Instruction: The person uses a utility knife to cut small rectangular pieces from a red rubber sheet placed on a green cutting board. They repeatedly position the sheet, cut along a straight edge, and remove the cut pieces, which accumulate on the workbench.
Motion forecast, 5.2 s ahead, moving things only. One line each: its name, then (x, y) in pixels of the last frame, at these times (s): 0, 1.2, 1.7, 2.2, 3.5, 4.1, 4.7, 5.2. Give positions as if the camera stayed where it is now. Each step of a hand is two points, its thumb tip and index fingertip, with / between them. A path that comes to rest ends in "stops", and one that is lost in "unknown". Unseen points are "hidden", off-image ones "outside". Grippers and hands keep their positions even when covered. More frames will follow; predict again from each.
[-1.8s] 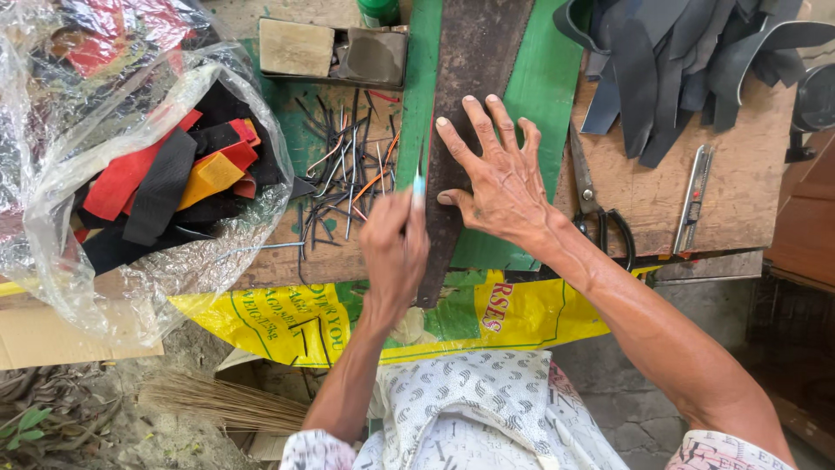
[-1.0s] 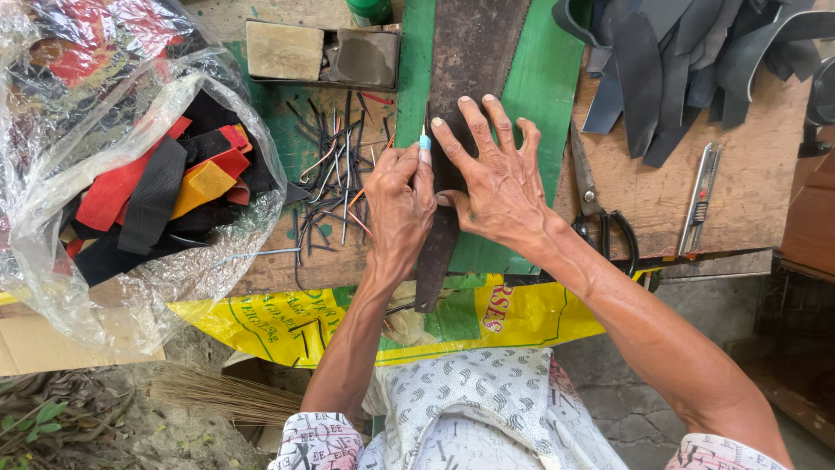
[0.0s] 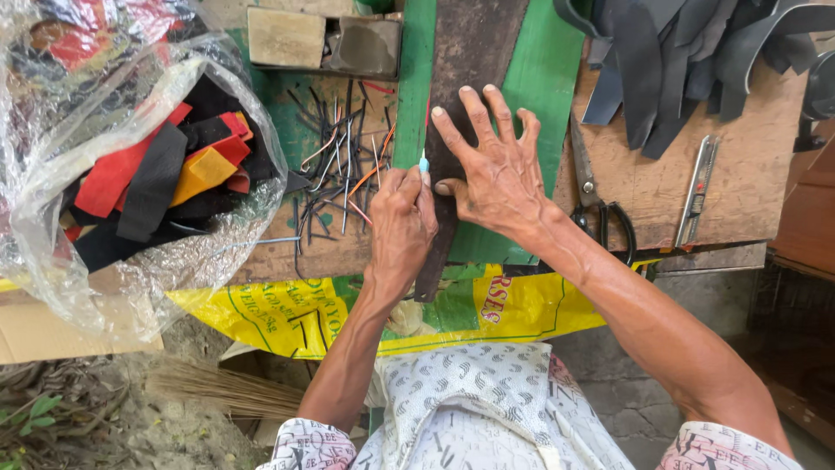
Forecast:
light blue utility knife: (424, 171) (288, 268) (258, 266) (270, 265) (120, 235) (324, 258) (238, 230) (262, 239)
rusty hand saw blade: (466, 94) (412, 91) (389, 89) (399, 78) (432, 65) (428, 70) (388, 74) (404, 75)
black rubber strip: (153, 183) (153, 183) (153, 183) (153, 183) (136, 180) (450, 183) (448, 179) (447, 154)
left hand: (423, 187)/(425, 185) (318, 262)/(293, 247) (287, 253)/(264, 242) (298, 252)/(276, 241) (157, 217)/(122, 216) (352, 249)/(332, 241) (287, 223)/(295, 218) (308, 231)/(314, 224)
right hand: (444, 195)/(435, 117) (453, 139)/(485, 92) (433, 158)/(468, 82) (431, 144)/(479, 91) (425, 214)/(418, 191) (482, 203)/(489, 154) (464, 227)/(456, 181) (426, 210)/(385, 190)

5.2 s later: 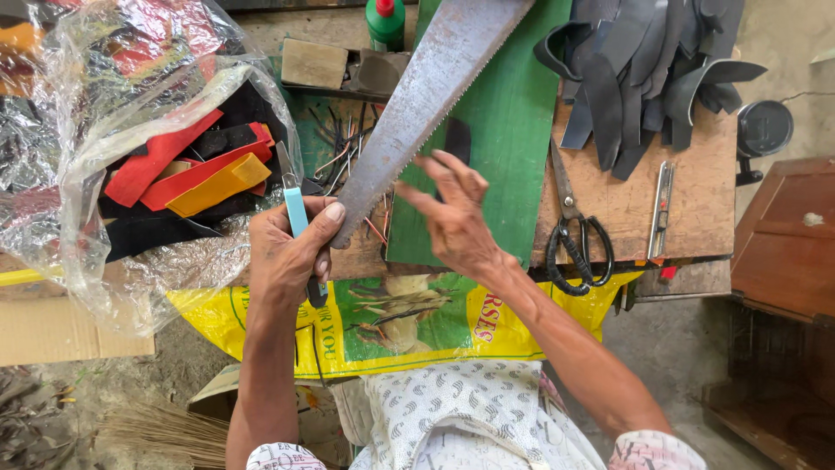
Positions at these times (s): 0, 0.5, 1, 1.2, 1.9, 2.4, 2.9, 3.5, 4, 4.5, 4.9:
light blue utility knife: (296, 213) (318, 241) (397, 298) (397, 286) (399, 281) (402, 284) (404, 295) (400, 293) (395, 283) stops
rusty hand saw blade: (425, 89) (434, 98) (464, 127) (458, 122) (458, 125) (460, 125) (465, 130) stops
black rubber strip: (455, 154) (434, 184) (426, 159) (426, 159) (426, 159) (426, 159) (426, 159) (426, 159) hidden hidden hidden
left hand: (338, 207)/(341, 207) (353, 235)/(356, 233) (420, 288)/(422, 286) (421, 276)/(423, 276) (423, 269)/(426, 280) (425, 273)/(430, 278) (425, 283)/(429, 281) (422, 284)/(425, 283) (419, 272)/(425, 282) stops
right hand: (432, 210)/(400, 187) (446, 220)/(450, 164) (448, 178)/(451, 135) (444, 164)/(446, 118) (447, 154)/(446, 114) (466, 125)/(436, 109) (475, 127)/(461, 92) (450, 159)/(454, 121) (451, 150)/(453, 113) (450, 149)/(452, 113) (439, 176)/(449, 110)

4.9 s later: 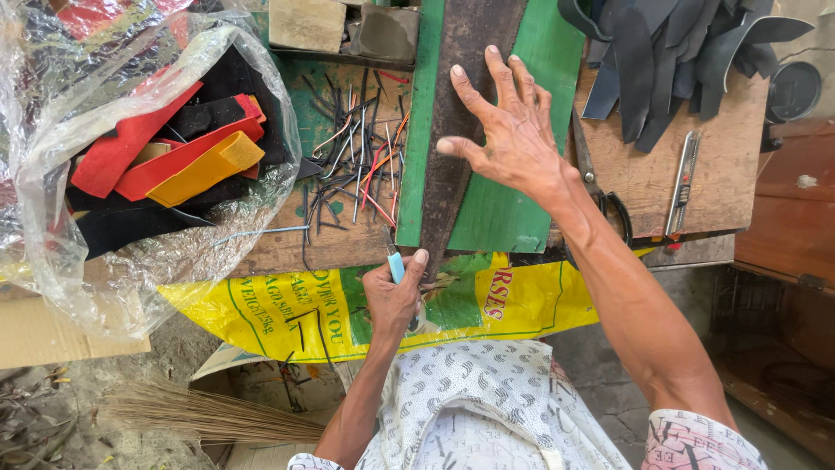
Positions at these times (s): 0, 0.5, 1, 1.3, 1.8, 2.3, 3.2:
light blue utility knife: (395, 268) (395, 268) (395, 268) (394, 268) (383, 275) (386, 213) (421, 177)
left hand: (420, 254)/(426, 266) (420, 254)/(426, 265) (420, 254)/(425, 265) (420, 258)/(425, 264) (410, 261)/(410, 284) (398, 218)/(395, 202) (424, 181)/(425, 173)
right hand: (442, 151)/(453, 72) (439, 178)/(453, 74) (437, 172)/(457, 76) (436, 177)/(454, 79) (433, 171)/(443, 122) (439, 201)/(436, 147) (441, 210)/(433, 153)

